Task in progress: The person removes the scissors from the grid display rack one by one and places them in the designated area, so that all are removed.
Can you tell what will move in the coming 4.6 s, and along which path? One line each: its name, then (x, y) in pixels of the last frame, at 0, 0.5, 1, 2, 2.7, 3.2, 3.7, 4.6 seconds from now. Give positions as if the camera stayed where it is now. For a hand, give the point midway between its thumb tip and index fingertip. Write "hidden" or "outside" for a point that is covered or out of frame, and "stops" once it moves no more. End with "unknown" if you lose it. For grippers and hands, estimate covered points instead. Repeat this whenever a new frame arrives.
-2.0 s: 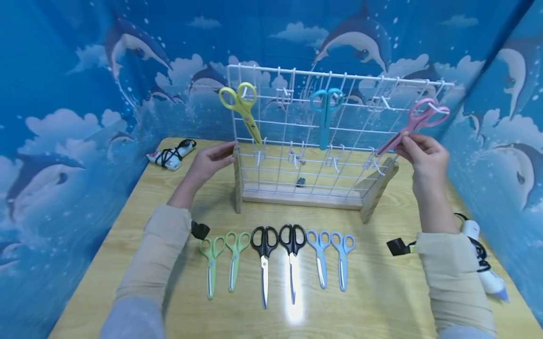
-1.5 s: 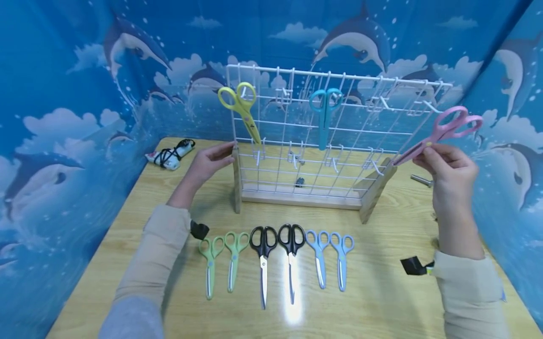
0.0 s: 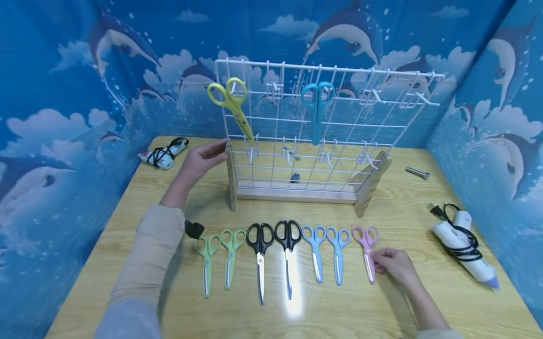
teal scissors: (316, 108) (316, 108) (316, 108) (316, 108) (316, 109) (324, 112) (361, 154) (396, 243)
right hand: (371, 257) (369, 260) (368, 238) (324, 124) (319, 120) (328, 126) (363, 166) (399, 246)

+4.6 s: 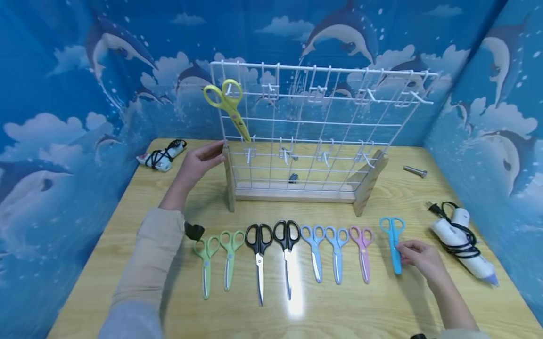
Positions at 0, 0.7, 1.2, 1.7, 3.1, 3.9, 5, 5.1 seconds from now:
teal scissors: (394, 242) (389, 250) (385, 254) stops
yellow scissors: (231, 109) (231, 109) (231, 109) (231, 109) (232, 110) (229, 137) (394, 218) (401, 224)
right hand: (397, 245) (395, 256) (394, 249) (330, 219) (233, 121) (234, 149) (397, 230) (406, 235)

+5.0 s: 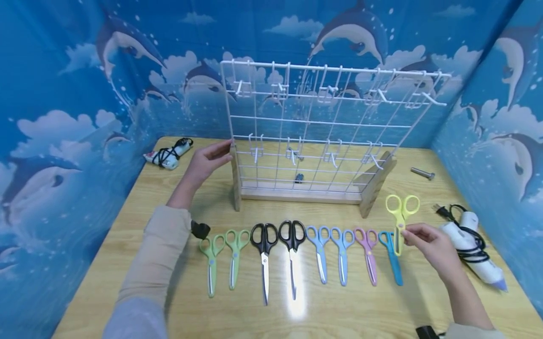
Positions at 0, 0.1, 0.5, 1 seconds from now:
yellow scissors: (400, 220) (408, 226) (426, 254) (418, 254)
right hand: (404, 233) (413, 238) (428, 263) (423, 265)

